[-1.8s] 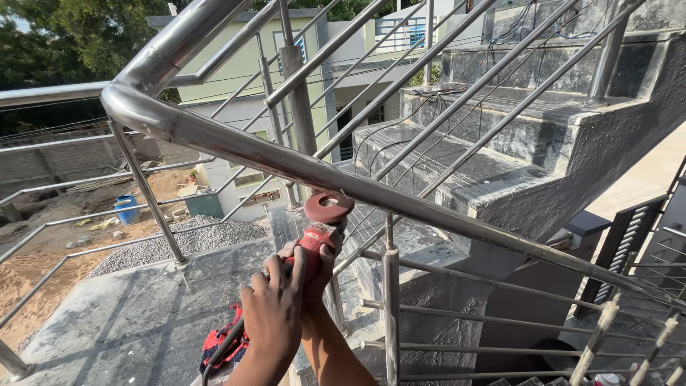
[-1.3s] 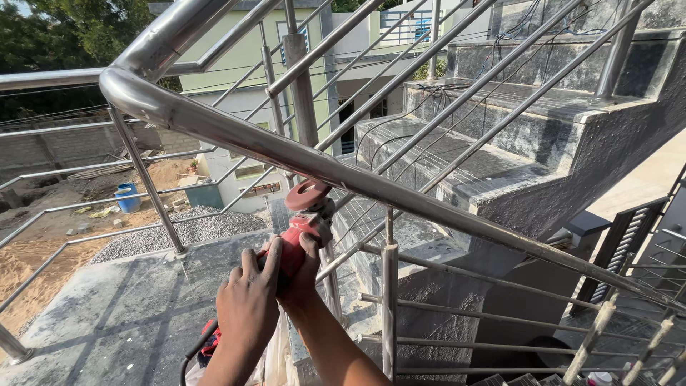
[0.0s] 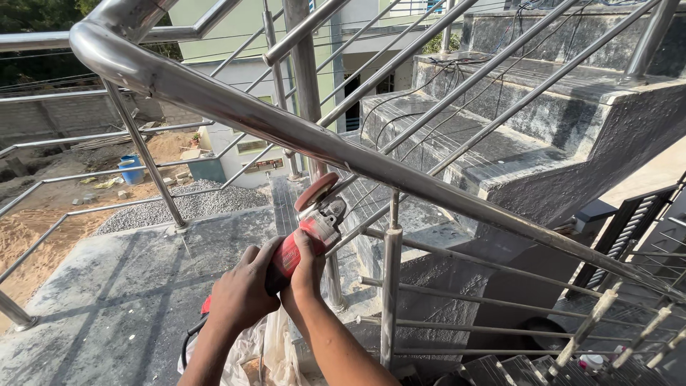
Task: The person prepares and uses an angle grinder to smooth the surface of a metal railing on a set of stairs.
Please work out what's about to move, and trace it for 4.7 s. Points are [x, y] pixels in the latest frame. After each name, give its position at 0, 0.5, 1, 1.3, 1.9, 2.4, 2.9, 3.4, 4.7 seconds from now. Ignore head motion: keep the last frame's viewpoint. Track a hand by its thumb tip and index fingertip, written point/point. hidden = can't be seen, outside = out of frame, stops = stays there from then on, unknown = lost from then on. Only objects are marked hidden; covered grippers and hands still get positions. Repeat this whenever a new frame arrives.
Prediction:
red angle grinder: [309, 233] [289, 252] [309, 239] [335, 222] [340, 204] [335, 199] [344, 224] [348, 287] [291, 207]
left hand: [275, 299]/[279, 234] [270, 320]/[264, 253] [342, 300]/[305, 259] [387, 269]/[360, 237] [395, 258]/[388, 244] [388, 242]/[386, 227] [413, 261]/[380, 241] [400, 344]/[354, 305] [338, 247]/[331, 229]
right hand: [303, 233]/[299, 229] [281, 248]/[285, 242] [295, 250]/[320, 228] [326, 242]/[358, 217] [335, 228]/[360, 198] [335, 221]/[356, 193] [350, 249]/[369, 211] [338, 310]/[368, 270] [286, 225]/[319, 200]

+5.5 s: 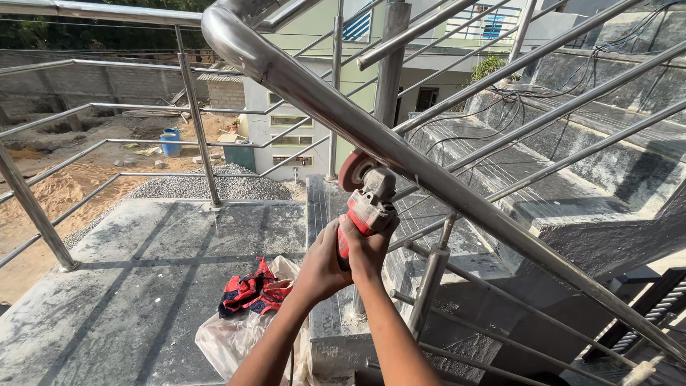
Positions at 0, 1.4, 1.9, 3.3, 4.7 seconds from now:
red angle grinder: [364, 214] outside outside outside [409, 297]
left hand: [362, 268]/[344, 217] outside outside outside [408, 370]/[389, 305]
right hand: [344, 222]/[376, 209] outside outside outside [392, 303]/[402, 293]

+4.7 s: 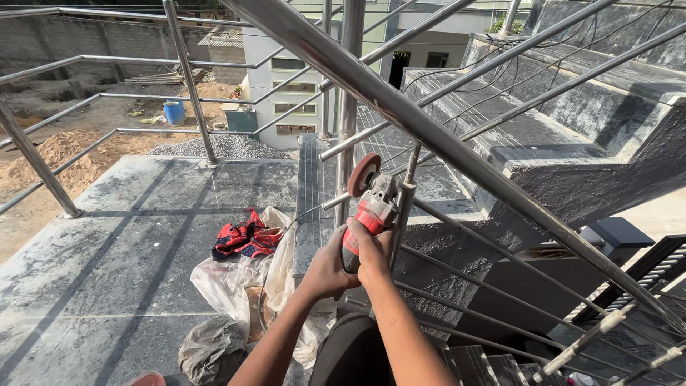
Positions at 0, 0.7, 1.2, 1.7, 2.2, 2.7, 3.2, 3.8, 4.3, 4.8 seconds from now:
red angle grinder: [370, 217] [372, 224] [377, 213] [382, 223] [404, 226] [453, 184] [441, 174] [460, 202] [461, 209] [473, 201]
left hand: [363, 278]/[351, 223] [371, 283]/[353, 230] [374, 272]/[357, 217] [375, 285]/[358, 229] [439, 282]/[396, 240] [542, 231]/[491, 205] [516, 224]/[499, 200] [527, 249]/[512, 225] [520, 268]/[491, 230] [515, 263]/[485, 223]
right hand: [353, 222]/[365, 215] [353, 232]/[363, 225] [358, 220]/[370, 208] [362, 231]/[385, 216] [384, 243]/[419, 222] [459, 211]/[482, 178] [441, 198]/[467, 164] [457, 226]/[484, 195] [451, 229]/[480, 198] [456, 218]/[486, 192]

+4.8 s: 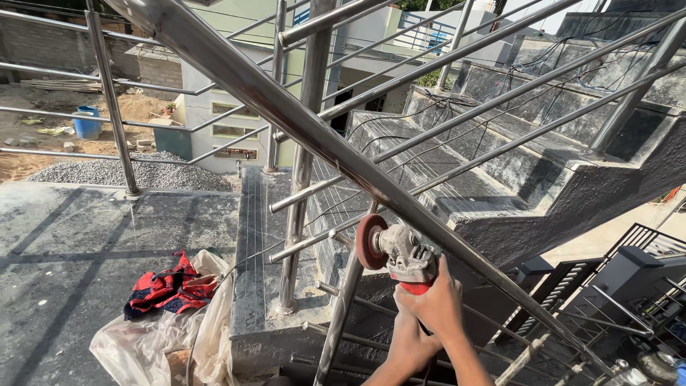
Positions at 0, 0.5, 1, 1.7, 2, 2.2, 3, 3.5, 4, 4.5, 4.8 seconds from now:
red angle grinder: [411, 268] [420, 284] [390, 283] [397, 314] [431, 309] [433, 313] [386, 298] [396, 304] [402, 310] [416, 312] [383, 316]
left hand: [452, 329]/[423, 287] [413, 336]/[393, 286] [389, 320]/[371, 280] [405, 355]/[382, 315] [427, 353]/[410, 311] [430, 361]/[413, 313] [398, 355]/[366, 307] [399, 366]/[375, 310] [390, 357]/[381, 306] [398, 352]/[397, 306] [380, 349]/[369, 306]
right hand: [396, 287]/[422, 259] [402, 290]/[412, 280] [369, 284]/[381, 275] [387, 319]/[390, 306] [416, 312]/[422, 304] [422, 315]/[428, 310] [385, 306]/[371, 307] [393, 316]/[383, 308] [393, 320]/[391, 314] [404, 317]/[404, 312] [373, 324]/[376, 316]

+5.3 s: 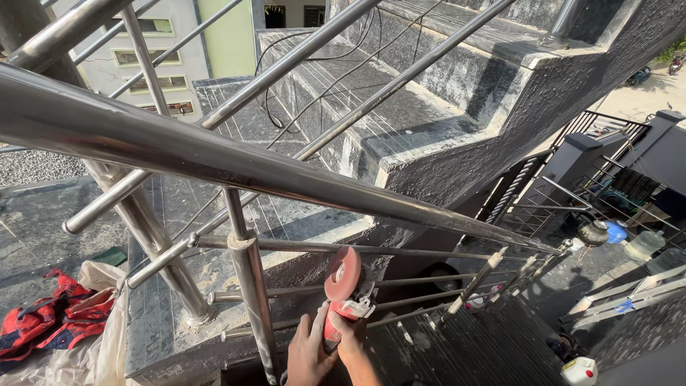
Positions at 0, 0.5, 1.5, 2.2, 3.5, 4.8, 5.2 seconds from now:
red angle grinder: [345, 308] [381, 296] [403, 274] [405, 290] [395, 286] [442, 291] [388, 316]
left hand: [337, 350]/[322, 303] [383, 357]/[354, 303] [434, 325]/[391, 288] [403, 336]/[382, 297] [383, 311]/[373, 281] [456, 337]/[425, 301] [405, 372]/[376, 328]
right hand: [336, 315]/[342, 301] [367, 304]/[374, 289] [390, 290]/[420, 276] [388, 292]/[402, 286] [380, 284]/[389, 278] [423, 299]/[434, 292] [372, 321]/[398, 313]

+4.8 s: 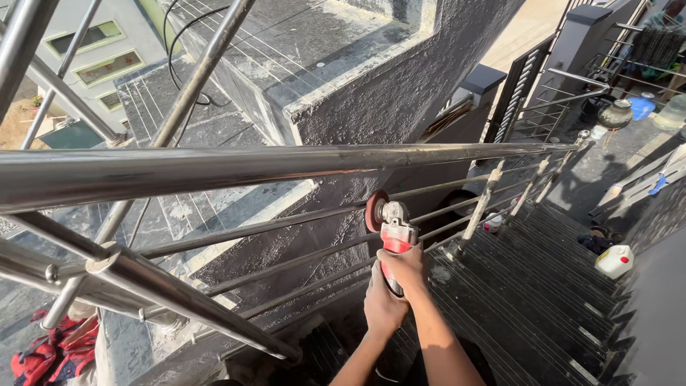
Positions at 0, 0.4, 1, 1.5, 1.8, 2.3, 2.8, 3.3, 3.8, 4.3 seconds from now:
red angle grinder: [396, 238] [335, 281] [299, 300] [300, 298] [267, 307] [296, 290] [302, 304] [274, 321] [274, 317] [299, 311]
left hand: [413, 285]/[376, 254] [356, 336]/[321, 297] [326, 352]/[301, 322] [327, 362]/[299, 324] [314, 370]/[276, 331] [319, 355]/[290, 319] [313, 365]/[278, 328] [296, 368]/[265, 338] [301, 354]/[270, 330] [320, 348]/[288, 322]
right hand: [378, 251]/[392, 240] [318, 290]/[351, 272] [287, 313]/[336, 287] [285, 313]/[337, 281] [255, 331]/[306, 283] [281, 305]/[326, 271] [286, 311]/[298, 297] [266, 326]/[275, 318] [268, 323]/[276, 312] [292, 318]/[298, 313]

